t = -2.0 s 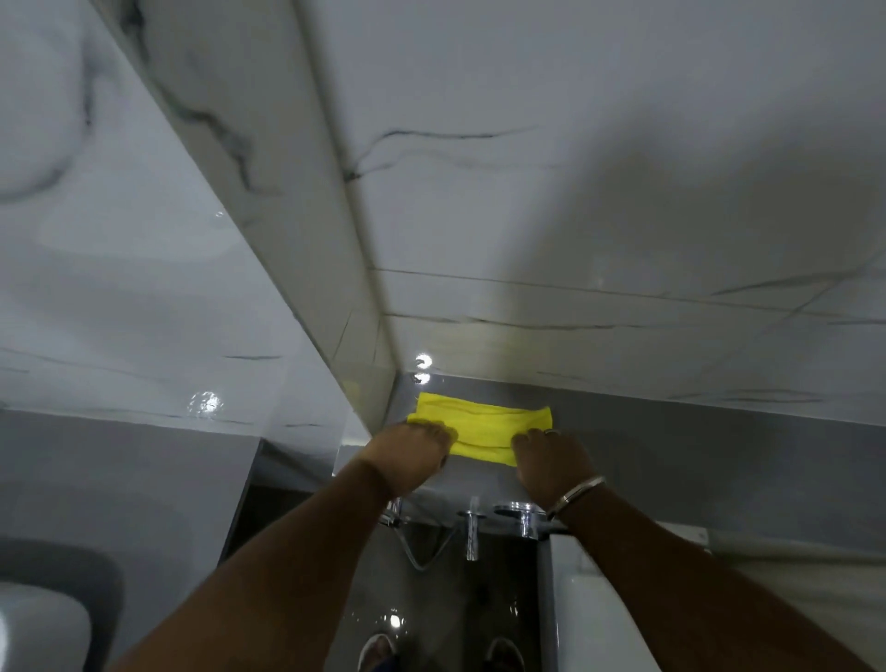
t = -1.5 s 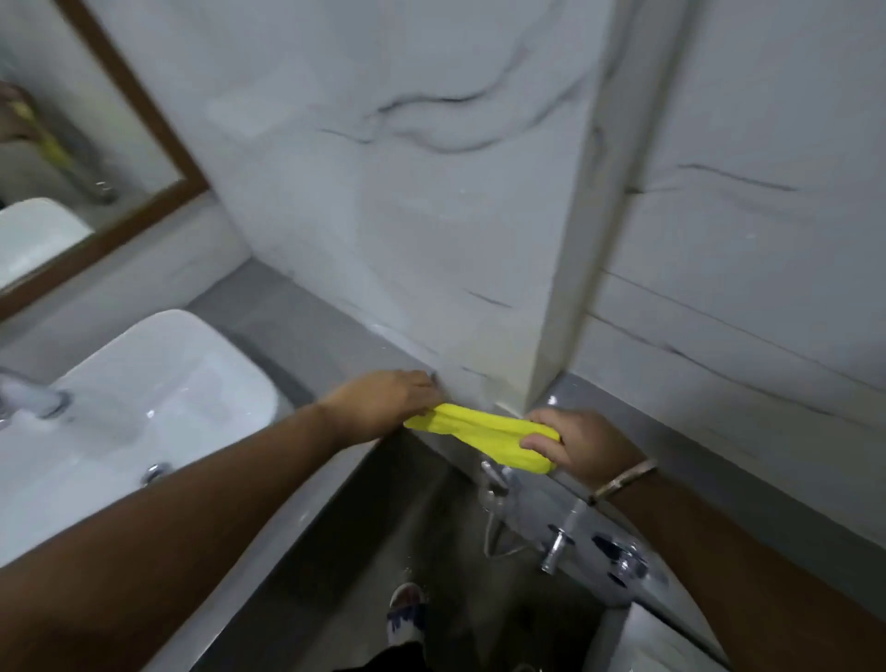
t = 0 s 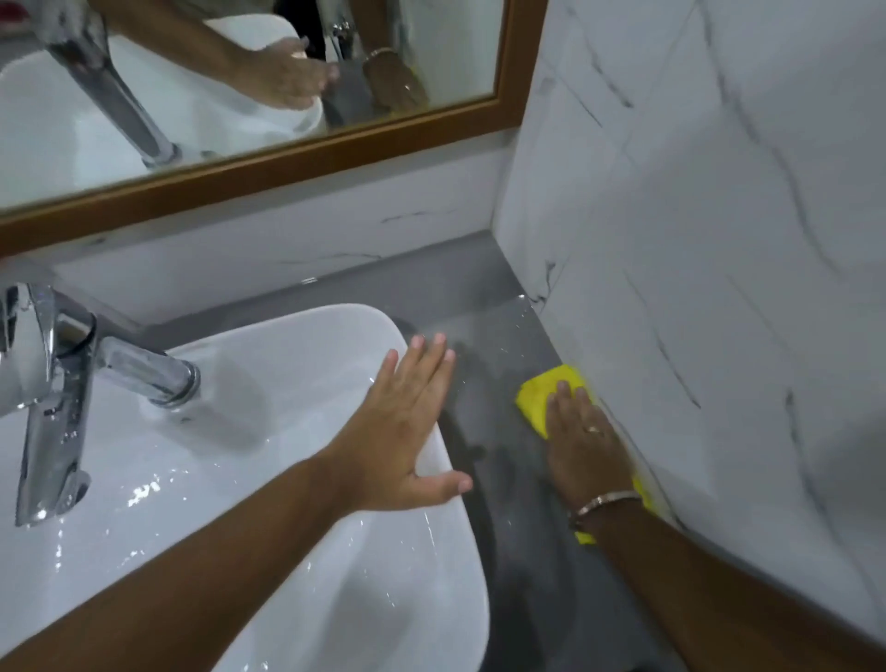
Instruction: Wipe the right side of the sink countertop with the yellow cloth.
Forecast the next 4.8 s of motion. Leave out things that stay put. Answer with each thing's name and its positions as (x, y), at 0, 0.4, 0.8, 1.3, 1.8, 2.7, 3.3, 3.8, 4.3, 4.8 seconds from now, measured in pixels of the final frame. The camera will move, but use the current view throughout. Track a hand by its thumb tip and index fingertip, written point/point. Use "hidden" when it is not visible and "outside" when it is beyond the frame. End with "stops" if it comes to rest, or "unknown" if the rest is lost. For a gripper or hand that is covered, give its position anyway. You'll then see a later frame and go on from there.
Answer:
yellow cloth: (570, 430) (518, 444) (501, 420) (525, 490) (520, 410) (536, 413) (512, 492) outside (536, 645) (529, 655)
left hand: (470, 471)/(447, 356) (466, 468)/(452, 354) (469, 469)/(458, 356) (459, 479)/(515, 344) (451, 477)/(515, 331) (460, 486)/(449, 317) (462, 481)/(451, 322) (460, 483)/(452, 326) (458, 476)/(458, 337) outside/(135, 620)
right hand: (552, 433)/(545, 399) (498, 455)/(474, 417) (463, 453)/(455, 410) (481, 519)/(465, 464) (456, 430)/(466, 383) (499, 411)/(505, 374) (463, 500)/(438, 446) (515, 659)/(484, 607) (506, 644)/(468, 601) (517, 644)/(480, 591)

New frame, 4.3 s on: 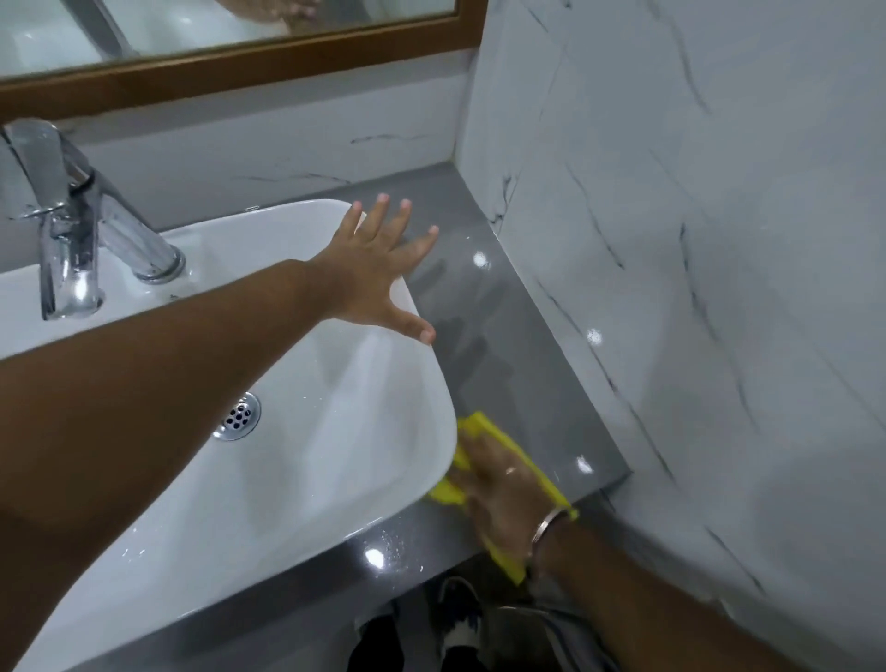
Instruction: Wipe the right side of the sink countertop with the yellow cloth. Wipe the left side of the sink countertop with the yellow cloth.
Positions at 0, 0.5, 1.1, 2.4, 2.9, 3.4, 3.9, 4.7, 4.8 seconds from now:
yellow cloth: (498, 485) (493, 493) (473, 508) (474, 530) (275, 634) outside (307, 593) outside outside
left hand: (432, 332)/(428, 225) (185, 526)/(143, 455) (79, 558)/(37, 489) (89, 564)/(34, 490) (79, 566)/(28, 491) (71, 565)/(5, 492) (322, 660)/(297, 606) outside outside/(13, 646)
right hand: (473, 492)/(440, 458) (482, 491)/(451, 449) (442, 526)/(437, 478) (457, 531)/(459, 481) outside/(256, 604) (213, 546)/(258, 433) (222, 533)/(265, 433) (5, 623)/(29, 534) outside/(4, 543)

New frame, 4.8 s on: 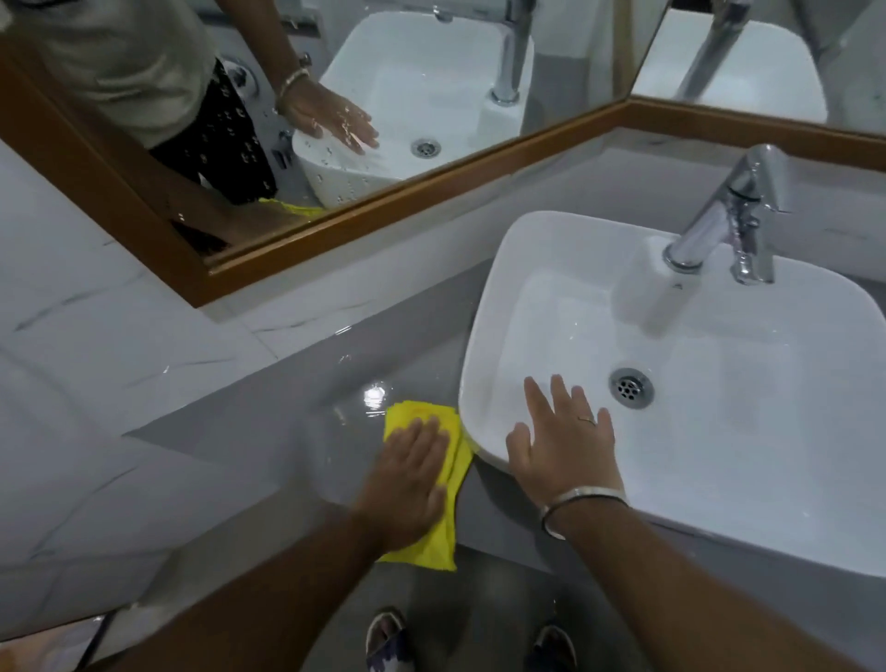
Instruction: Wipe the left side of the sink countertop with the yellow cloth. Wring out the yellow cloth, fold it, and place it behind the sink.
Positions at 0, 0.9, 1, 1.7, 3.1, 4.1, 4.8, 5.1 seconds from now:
yellow cloth: (426, 482) (416, 380) (364, 384) (321, 446) (481, 495) (525, 545) (718, 398) (700, 396)
left hand: (442, 492)/(444, 439) (412, 373)/(396, 338) (378, 375)/(348, 349) (349, 445)/(331, 411) (450, 544)/(439, 476) (517, 564)/(502, 459) (698, 420)/(716, 418) (725, 438)/(706, 436)
right hand: (522, 426)/(533, 382) (523, 433)/(523, 390) (523, 433)/(523, 389) (525, 433)/(527, 389) (533, 496)/(515, 451) (523, 600)/(523, 597) (741, 392)/(736, 392) (728, 380)/(720, 374)

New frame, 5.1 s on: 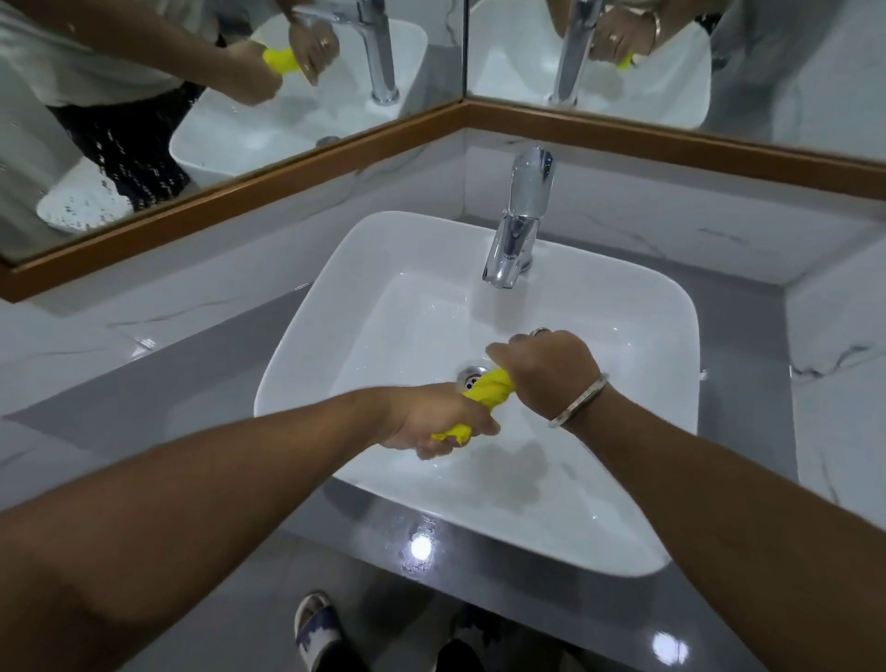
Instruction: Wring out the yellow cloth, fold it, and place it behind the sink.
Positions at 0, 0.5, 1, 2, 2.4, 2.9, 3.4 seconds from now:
yellow cloth: (485, 394) (477, 385) (477, 410) (423, 403) (400, 378) outside outside
left hand: (491, 435)/(465, 432) (441, 387)/(456, 330) (481, 422)/(470, 423) (394, 393)/(394, 359) (342, 357)/(361, 340) outside outside
right hand: (529, 379)/(518, 372) (469, 438)/(474, 435) (526, 405)/(518, 399) (460, 421)/(475, 409) (521, 422)/(510, 428) outside unknown

